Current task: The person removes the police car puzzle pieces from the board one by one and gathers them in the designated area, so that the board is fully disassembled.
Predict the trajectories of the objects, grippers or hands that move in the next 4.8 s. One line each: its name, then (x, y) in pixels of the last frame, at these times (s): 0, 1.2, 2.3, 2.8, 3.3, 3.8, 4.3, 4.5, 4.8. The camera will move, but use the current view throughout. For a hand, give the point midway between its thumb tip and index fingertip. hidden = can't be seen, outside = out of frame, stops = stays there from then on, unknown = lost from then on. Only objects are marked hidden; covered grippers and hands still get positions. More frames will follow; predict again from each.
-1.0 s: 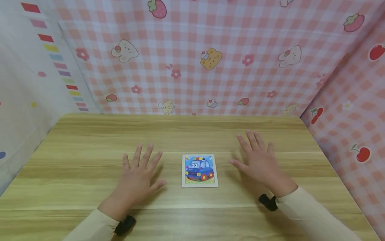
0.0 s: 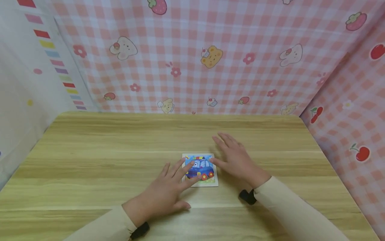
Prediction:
light blue corner puzzle piece with yellow mark: (189, 159) (189, 159) (189, 159) (188, 160) (188, 160) (188, 159) (189, 156) (192, 153) (198, 150)
left hand: (195, 188) (200, 204) unknown
right hand: (210, 146) (193, 150) (189, 157) (189, 157) (189, 156) (189, 156) (189, 153) (191, 149) (197, 146)

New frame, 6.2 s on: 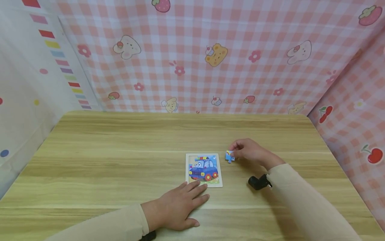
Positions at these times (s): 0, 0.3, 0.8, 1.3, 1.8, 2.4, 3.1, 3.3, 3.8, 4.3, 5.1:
right hand: (227, 152) (229, 153) (229, 154) (228, 155) (228, 155) (228, 155) (217, 149) (213, 149) (205, 151) (202, 156) (201, 157)

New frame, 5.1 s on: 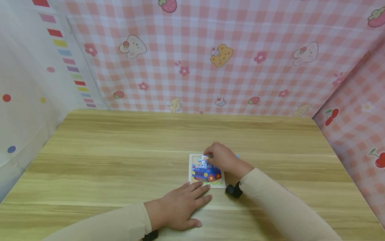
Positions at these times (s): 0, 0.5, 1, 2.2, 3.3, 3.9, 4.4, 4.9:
puzzle piece with police siren lights: (205, 159) (204, 159) (205, 158) (226, 149) (244, 157) (248, 159) stops
right hand: (204, 157) (204, 157) (203, 157) (224, 147) (242, 153) (244, 156) stops

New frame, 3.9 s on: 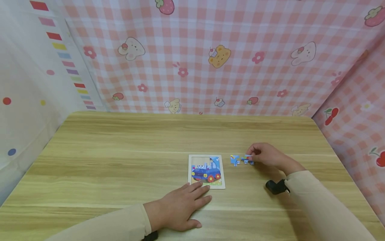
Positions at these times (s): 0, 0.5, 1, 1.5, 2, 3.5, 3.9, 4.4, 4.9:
right hand: (243, 156) (243, 157) (243, 158) (241, 154) (230, 150) (211, 159) stops

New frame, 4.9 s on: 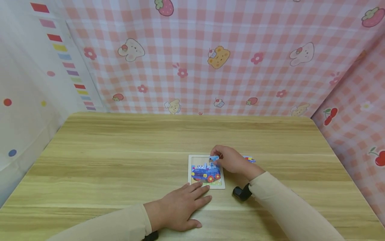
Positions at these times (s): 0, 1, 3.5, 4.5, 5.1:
sky blue corner puzzle piece with white cloud: (214, 159) (245, 147) (261, 160) stops
right hand: (211, 157) (240, 144) (256, 157) (255, 156) (233, 149)

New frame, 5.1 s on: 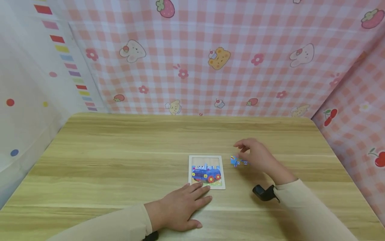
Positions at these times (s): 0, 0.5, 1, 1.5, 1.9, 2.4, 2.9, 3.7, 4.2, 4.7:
puzzle piece with car eye and yellow headlight: (196, 171) (196, 171) (196, 171) (196, 170) (196, 170) (196, 169) (196, 169) (213, 159) (226, 160) (232, 167)
right hand: (233, 149) (211, 155) (199, 163) (195, 166) (194, 167) (195, 167) (194, 166) (211, 154) (222, 156) (229, 163)

